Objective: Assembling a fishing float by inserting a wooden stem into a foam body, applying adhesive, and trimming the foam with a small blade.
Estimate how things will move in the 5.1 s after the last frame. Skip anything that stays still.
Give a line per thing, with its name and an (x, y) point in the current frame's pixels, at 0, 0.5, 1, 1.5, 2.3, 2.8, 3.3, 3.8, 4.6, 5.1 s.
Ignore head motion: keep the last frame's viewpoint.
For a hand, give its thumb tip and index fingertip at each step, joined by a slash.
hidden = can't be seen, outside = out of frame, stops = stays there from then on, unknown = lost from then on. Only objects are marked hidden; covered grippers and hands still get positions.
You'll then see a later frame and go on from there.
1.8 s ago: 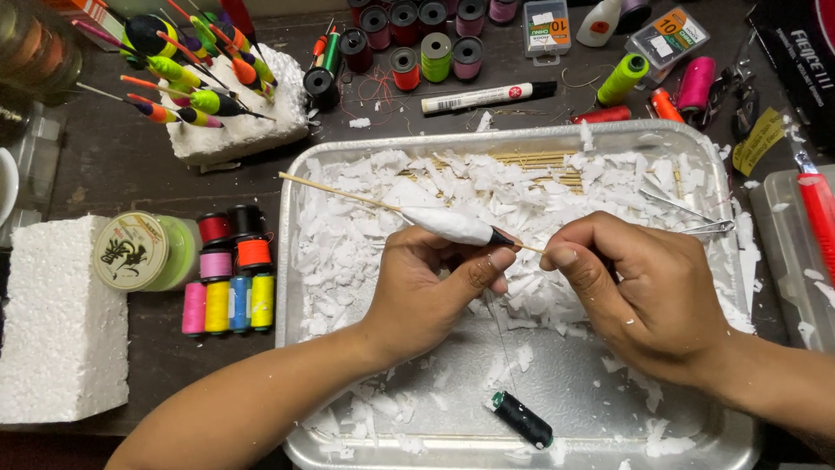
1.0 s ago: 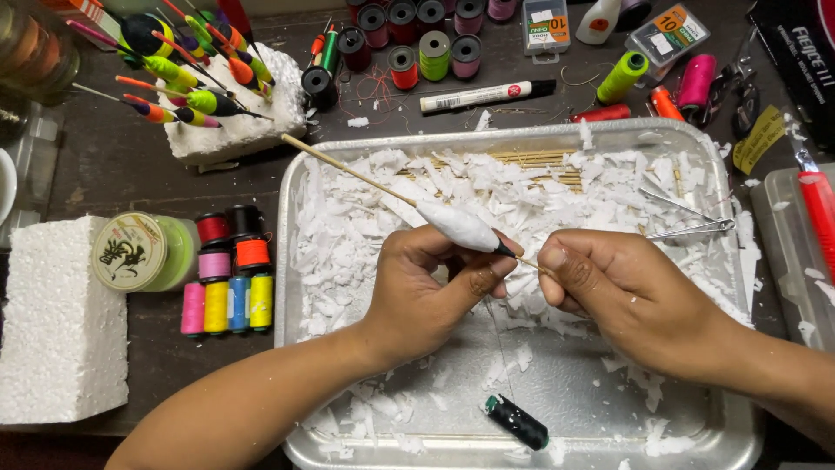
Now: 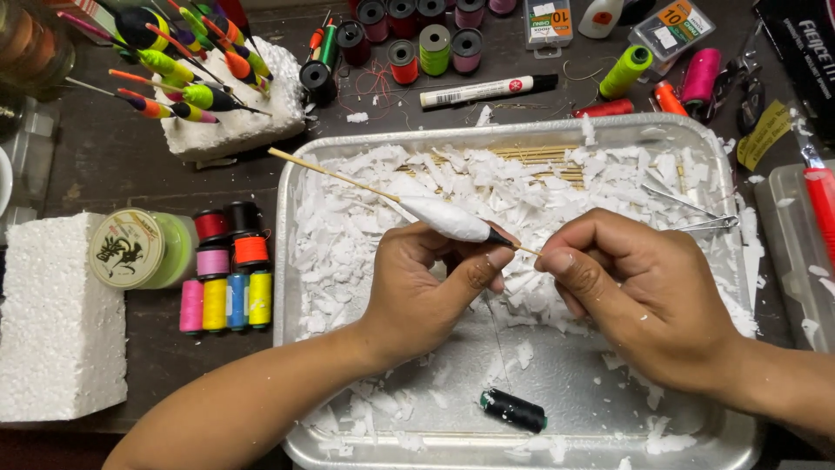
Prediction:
white foam float on wooden stem: (446, 219) (447, 225) (449, 225) (456, 225) (459, 225) (460, 209) (459, 222) (443, 167) (484, 174) (489, 178)
white glue bottle: (600, 17) (600, 17) (600, 17) (600, 17) (600, 17) (600, 17) (600, 17) (600, 17) (604, 10) outside
left hand: (508, 254)/(508, 249) (508, 257)/(513, 253) (505, 259)/(508, 249) (511, 263)/(514, 250) (513, 268)/(522, 266) (505, 258)/(519, 246) (518, 270)/(523, 266) (487, 232)/(471, 249) (493, 239)/(484, 252) (497, 244)/(483, 254)
right hand: (550, 255)/(549, 276) (555, 249)/(557, 246) (556, 246)/(547, 276) (555, 250)/(552, 298) (553, 256)/(554, 309) (554, 247)/(549, 291) (542, 268)/(548, 318) (749, 52)/(676, 88) (594, 15)/outside outside

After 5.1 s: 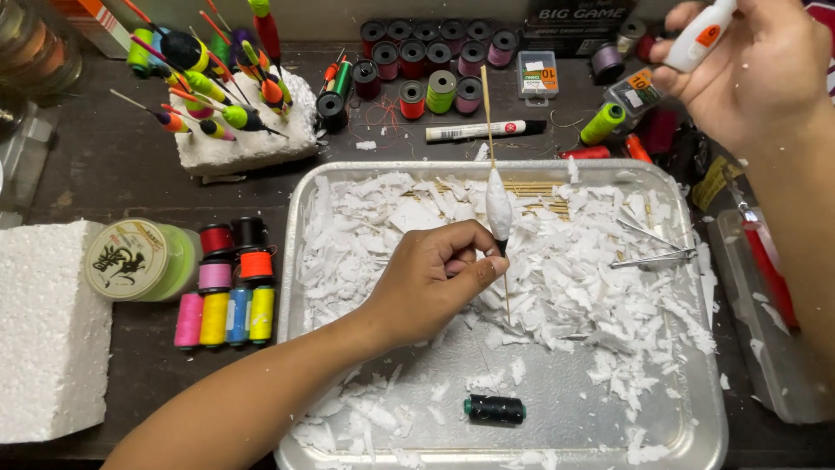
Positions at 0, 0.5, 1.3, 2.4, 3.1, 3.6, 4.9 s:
white foam float on wooden stem: (497, 205) (498, 206) (501, 208) (500, 210) (501, 213) (503, 212) (477, 194)
white glue bottle: (698, 38) (698, 73) (671, 68) (672, 93) (669, 95) (670, 94) (675, 128)
small white conical glue cap: (724, 5) (705, 15) (677, 30) hidden hidden hidden (576, 118)
right hand: outside/(691, 9) (749, 3)/(696, 73) (666, 33)/(648, 57) (688, 40)/(667, 45) (693, 39)/(680, 43) (683, 45)/(674, 45) (605, 139)/(622, 145)

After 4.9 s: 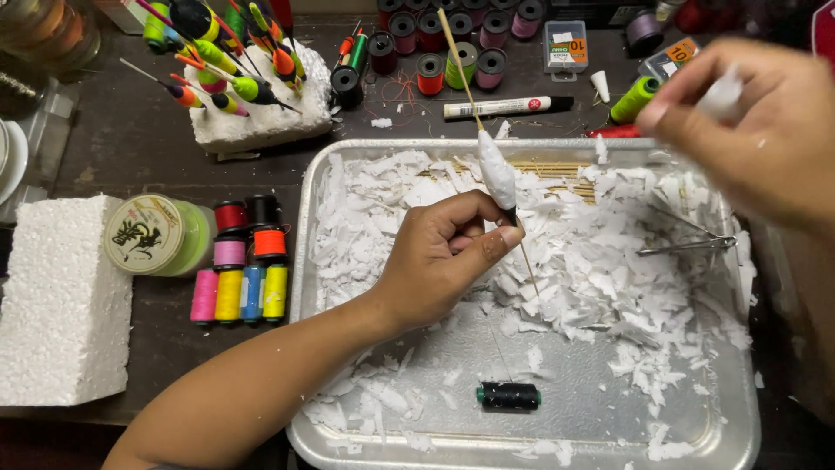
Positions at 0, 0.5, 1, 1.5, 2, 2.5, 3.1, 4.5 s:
white foam float on wooden stem: (496, 171) (494, 167) (489, 175) (491, 182) (482, 175) (480, 173) (476, 169) (476, 164)
white glue bottle: (720, 99) (581, 247) (581, 253) (575, 260) (590, 233) (573, 225) (554, 233) (542, 241)
left hand: (516, 236)/(505, 246) (515, 235)/(505, 242) (495, 212)/(512, 192) (501, 218)/(516, 209) (492, 211)/(509, 200) (490, 207)/(506, 201) (488, 201)/(499, 204) (486, 197)/(495, 205)
right hand: (639, 114)/(657, 120) (518, 272)/(521, 284) (517, 277)/(520, 289) (513, 289)/(520, 300) (563, 257)/(574, 226) (551, 246)/(563, 211) (554, 239)/(557, 221) (559, 253)/(560, 253)

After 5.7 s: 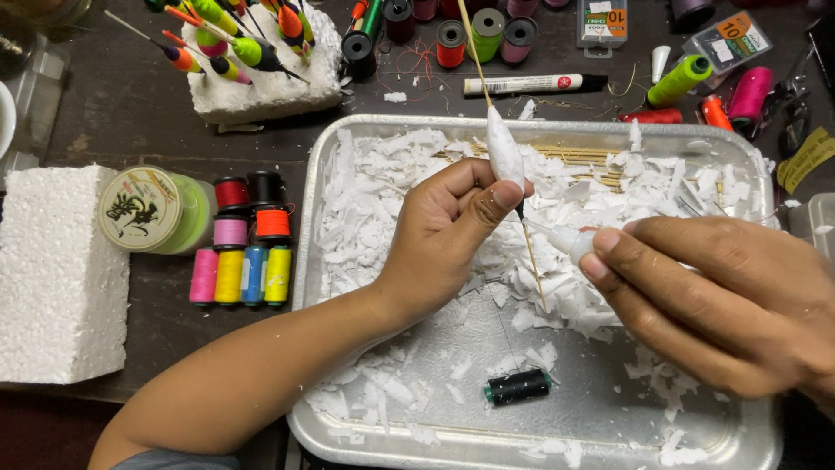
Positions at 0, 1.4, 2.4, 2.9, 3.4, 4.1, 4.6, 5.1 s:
white glue bottle: (577, 243) (618, 226) (615, 224) (617, 223) (617, 223) (666, 164) (715, 125) (707, 136)
right hand: (615, 267)/(592, 257) (591, 258)/(608, 207) (591, 260)/(608, 206) (590, 260)/(609, 202) (592, 258)/(613, 204) (654, 191)/(658, 146) (721, 111)/(667, 126) (701, 163)/(680, 132)

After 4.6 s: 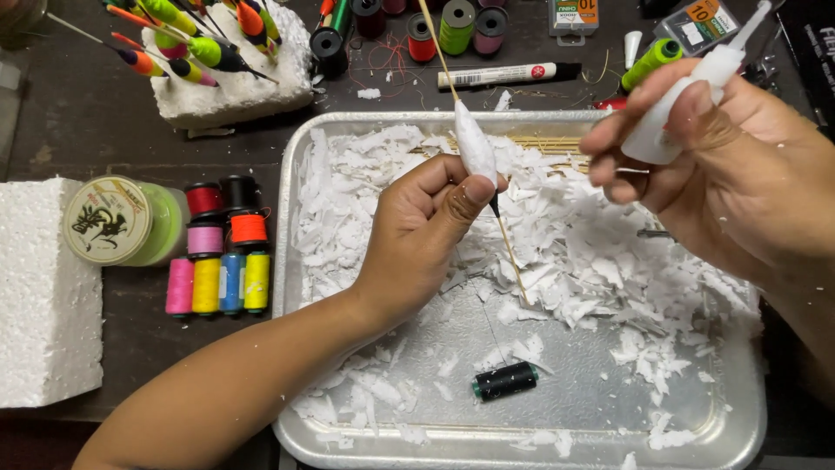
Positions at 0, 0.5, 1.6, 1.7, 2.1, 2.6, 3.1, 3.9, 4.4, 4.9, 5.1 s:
white glue bottle: (678, 107) (672, 118) (577, 203) (573, 210) (566, 220) (557, 223) (556, 224) (559, 224) (670, 120) (600, 182) (602, 170)
left hand: (484, 180)/(495, 196) (485, 180)/(492, 197) (481, 181)/(487, 195) (482, 180)/(487, 195) (481, 180)/(486, 198) (479, 179)/(488, 196) (482, 180)/(488, 199) (482, 180)/(487, 201) (480, 179)/(491, 194) (490, 187)/(494, 209) (492, 189)/(485, 217)
right hand: (683, 92)/(633, 110) (667, 145)/(645, 116) (568, 217)/(579, 179) (571, 223)/(579, 190) (580, 242)/(579, 203) (580, 242)/(567, 211) (580, 247)/(569, 214) (583, 248)/(570, 216) (663, 153)/(662, 106) (616, 172)/(609, 145) (594, 202)/(609, 127)

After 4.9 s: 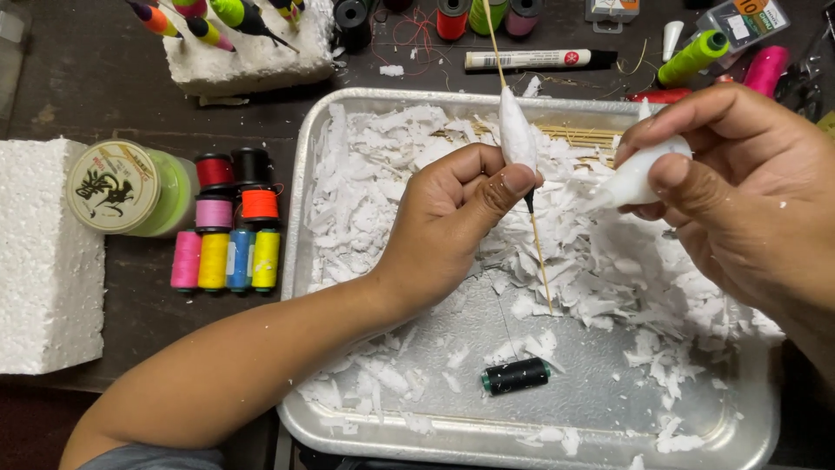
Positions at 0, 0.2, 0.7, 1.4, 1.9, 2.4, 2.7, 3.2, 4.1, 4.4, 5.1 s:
white glue bottle: (639, 176) (641, 164) (648, 170) (639, 170) (626, 160) (642, 151) (649, 139) (795, 50) outside outside (666, 1)
left hand: (526, 175)/(525, 198) (527, 176)/(515, 206) (530, 182)/(519, 210) (533, 181)/(521, 210) (534, 183)/(524, 211) (527, 177)/(520, 204) (526, 173)/(514, 205) (523, 169)/(507, 203) (520, 177)/(505, 208) (520, 178)/(516, 203) (524, 179)/(507, 208)
right hand: (661, 166)/(652, 138) (631, 197)/(652, 119) (636, 195)/(651, 140) (638, 169)/(638, 140) (644, 139)/(632, 111) (668, 125)/(643, 124) (683, 129)/(646, 116) outside/(743, 42) (660, 1)/outside (654, 14)/outside (769, 1)/(770, 4)

